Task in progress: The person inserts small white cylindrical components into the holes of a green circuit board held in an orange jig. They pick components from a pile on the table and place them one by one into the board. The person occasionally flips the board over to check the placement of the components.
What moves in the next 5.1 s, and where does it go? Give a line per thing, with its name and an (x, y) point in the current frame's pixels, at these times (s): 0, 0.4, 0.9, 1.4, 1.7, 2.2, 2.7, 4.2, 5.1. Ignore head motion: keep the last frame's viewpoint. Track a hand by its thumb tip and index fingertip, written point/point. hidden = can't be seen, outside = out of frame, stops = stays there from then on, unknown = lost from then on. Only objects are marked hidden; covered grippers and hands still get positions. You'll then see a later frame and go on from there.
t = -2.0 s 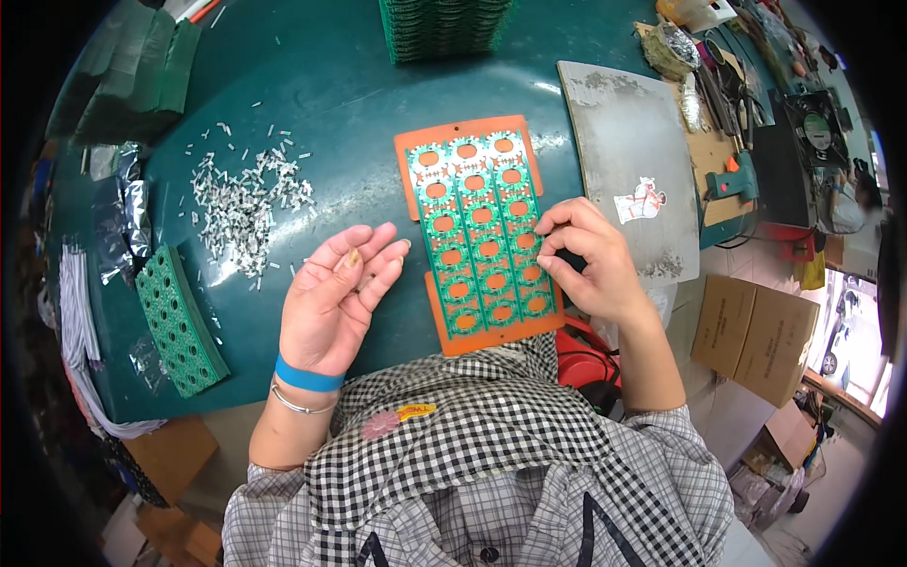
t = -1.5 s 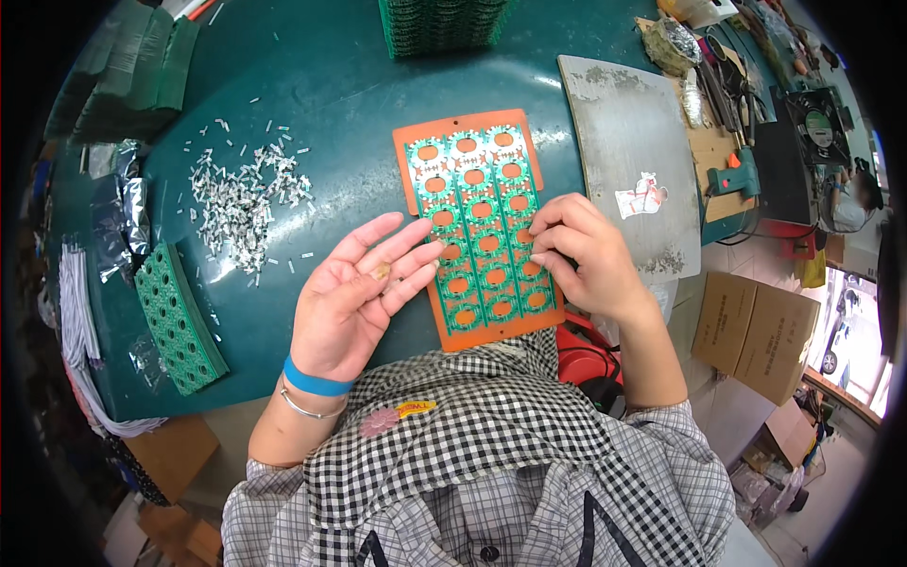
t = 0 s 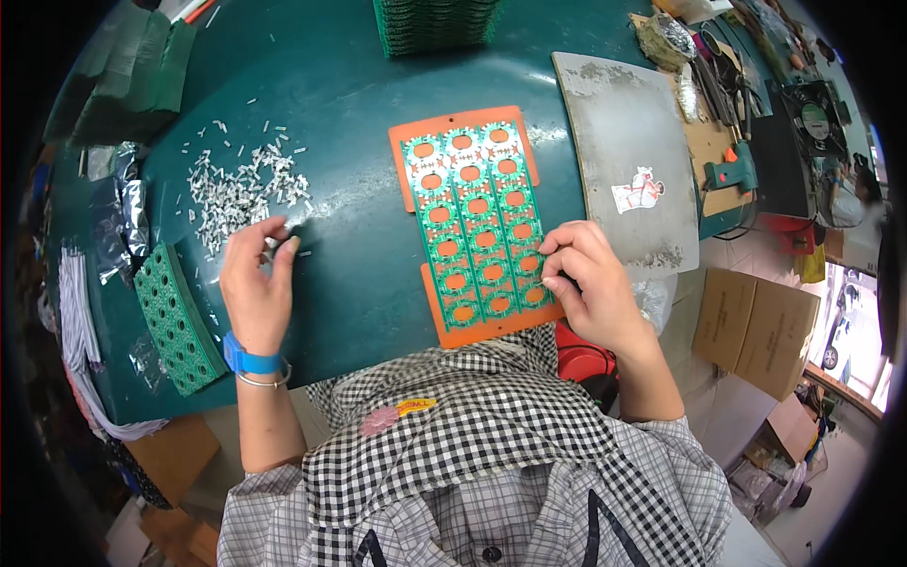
gray metal plate with sticker: (629, 160) (629, 160) (629, 160) (629, 160) (632, 173) (495, 200) (485, 201) (659, 155) (659, 155)
green circuit board panel: (476, 221) (476, 221) (476, 221) (476, 221) (476, 221) hidden hidden (479, 221) outside
left hand: (290, 242)/(284, 221) (265, 246)/(263, 228) (248, 247)/(259, 221) (276, 239)/(280, 207) (359, 236)/(369, 208) (416, 253)/(393, 192) (414, 239)/(376, 182) (426, 269)/(419, 258) outside/(389, 7)
right hand: (552, 276)/(561, 273) (551, 276)/(559, 274) (545, 285)/(548, 275) (688, 223)/(704, 215) (696, 226)/(694, 227) (597, 254)/(587, 244) (563, 193)/(580, 166) (585, 224)/(588, 212) outside

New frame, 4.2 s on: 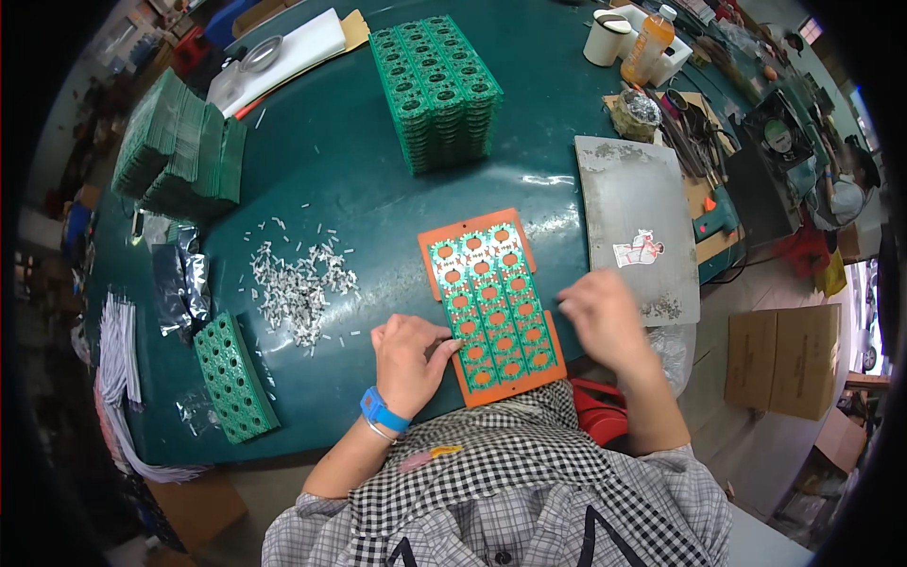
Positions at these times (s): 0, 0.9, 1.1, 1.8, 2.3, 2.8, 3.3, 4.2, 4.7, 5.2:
green circuit board panel: (492, 305) (486, 125) (443, 56) (434, 62) (431, 73) stops
green circuit board panel: (231, 378) (231, 378) (231, 378) (231, 378) (231, 378) (219, 376) (476, 307) (465, 308) (454, 306) (454, 306)
left hand: (453, 345)/(446, 336) (410, 138)/(408, 146) (388, 68)/(385, 78) (382, 76)/(380, 85) (195, 369)/(179, 362) (197, 398)/(197, 404) (426, 344)/(425, 341) (321, 272)/(320, 270) (402, 298)/(411, 281) (430, 306)/(426, 269)
right hand: (581, 297)/(582, 286) (542, 113)/(537, 113) (494, 52)/(495, 56) (478, 53)/(479, 57) (562, 338)/(525, 259) (517, 388)/(488, 344) (502, 298)/(505, 251) (480, 294)/(477, 245) (447, 298)/(436, 275) (441, 303)/(438, 289)

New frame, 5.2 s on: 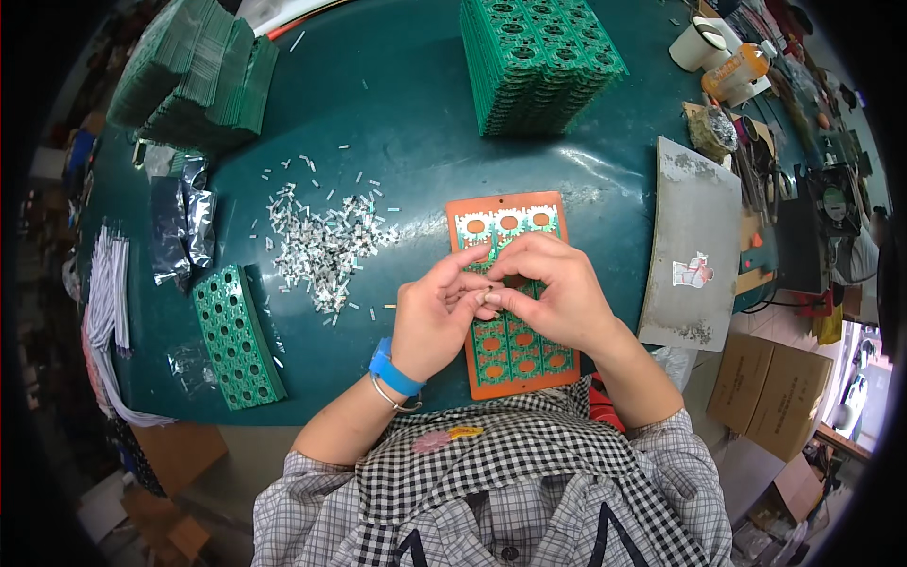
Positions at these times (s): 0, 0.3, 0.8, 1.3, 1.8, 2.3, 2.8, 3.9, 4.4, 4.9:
left hand: (482, 290)/(485, 248) (462, 283)/(462, 238) (424, 283)/(431, 259) (446, 292)/(459, 285) (458, 289)/(464, 263) (463, 310)/(480, 265) (449, 299)/(460, 274) (469, 313)/(464, 283) (472, 333)/(464, 251) (371, 244)/(357, 228)
right hand: (499, 290)/(500, 275) (500, 256)/(501, 250) (488, 207)/(489, 208) (487, 205)/(490, 205) (483, 236)/(477, 221) (481, 308)/(480, 296) (499, 235)/(502, 229) (485, 273)/(484, 259) (488, 321)/(495, 315) (499, 267)/(509, 264)

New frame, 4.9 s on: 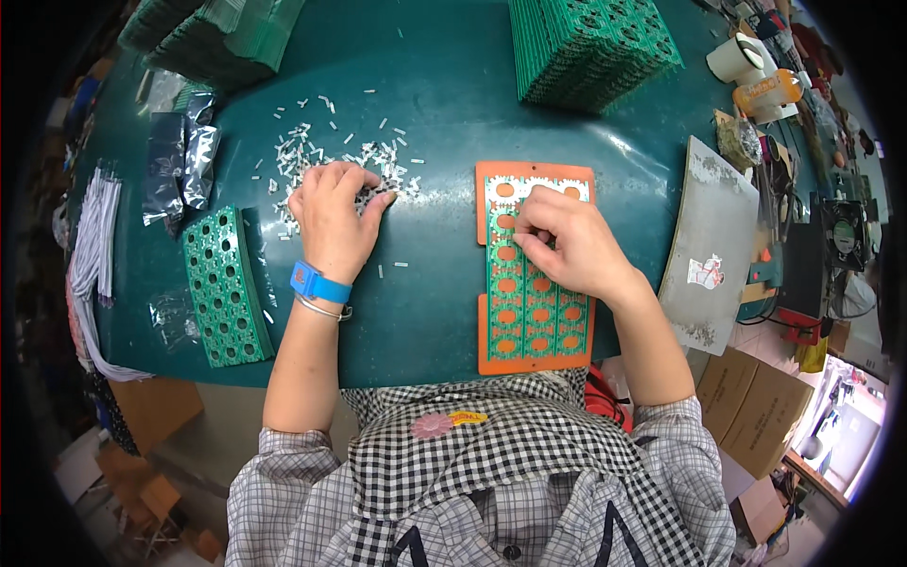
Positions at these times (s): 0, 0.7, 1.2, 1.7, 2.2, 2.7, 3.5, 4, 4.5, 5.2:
bunch of small white cylindrical components: hidden (372, 200) (438, 255) (466, 270) (470, 272) (472, 285) (457, 278) (463, 280) (467, 284) (470, 288)
left hand: (384, 198)/(373, 178) (361, 198)/(367, 201) (433, 244)/(437, 250) (468, 274)/(477, 272) (473, 274)/(485, 270) (478, 289)/(485, 283) (462, 277)/(468, 281) (468, 282)/(473, 284) (472, 286)/(479, 288) unknown
right hand: (522, 237)/(533, 235) (519, 237)/(522, 230) (521, 238)/(518, 227) (519, 240)/(519, 230) (507, 282)/(505, 268) (497, 290)/(503, 287) (525, 272)/(527, 266) (522, 275)/(518, 262) (516, 277)/(515, 264) (522, 270)/(514, 259)

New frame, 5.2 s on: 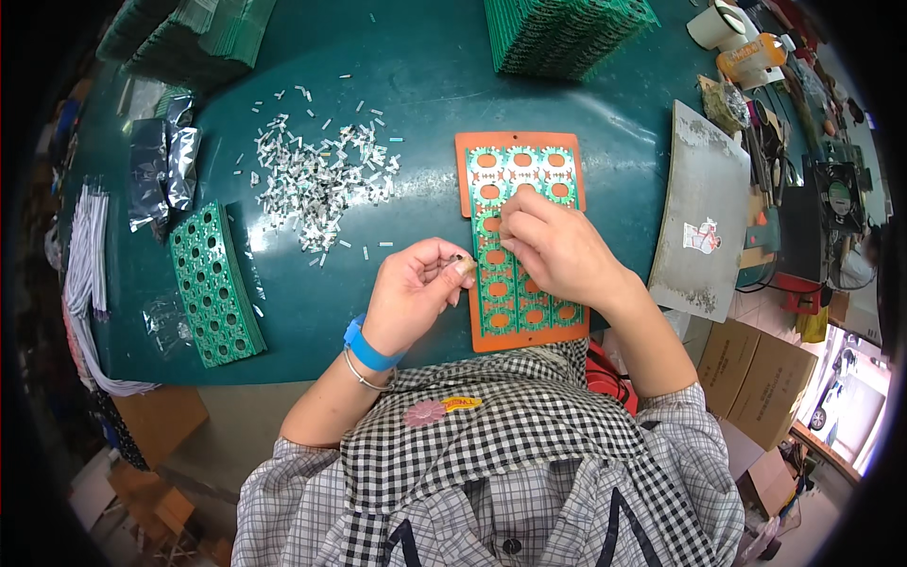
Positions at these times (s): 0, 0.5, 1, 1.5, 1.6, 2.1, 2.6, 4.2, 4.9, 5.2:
bunch of small white cylindrical components: (459, 264) (461, 267) (473, 282) (453, 267) (449, 264) (455, 274) (466, 279) (457, 276) stops
right hand: (511, 242)/(502, 231) (508, 248)/(501, 235) (504, 281)/(511, 271) (510, 276)/(512, 271) (509, 277)/(512, 270) (505, 273)/(511, 265) (495, 290)/(501, 273) (513, 302)/(522, 295) (512, 303)/(518, 296) (509, 307)/(509, 297)

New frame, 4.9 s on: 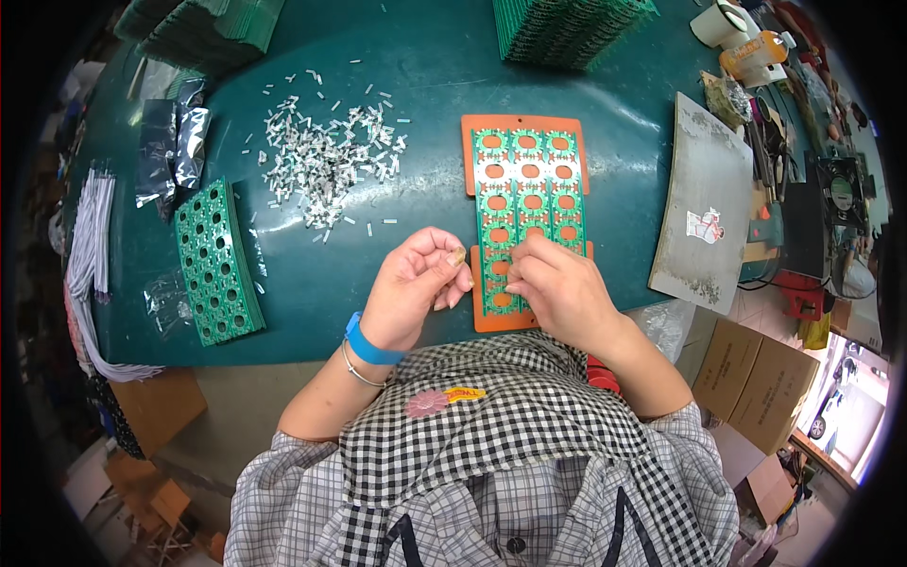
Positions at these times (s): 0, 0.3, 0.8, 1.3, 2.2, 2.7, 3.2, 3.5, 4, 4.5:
bunch of small white cylindrical components: (461, 256) (461, 256) (463, 257) (473, 265) (479, 240) (481, 245) (478, 237) (480, 238) (487, 249) (486, 259)
right hand: (515, 285)/(522, 278) (512, 289)/(513, 279) (515, 296)/(516, 285) (505, 287)/(513, 270) (539, 136)/(545, 134) (536, 132)/(539, 128) (533, 133)/(536, 130) (528, 164)/(528, 152) (548, 160)/(550, 157) (547, 159)/(551, 155)

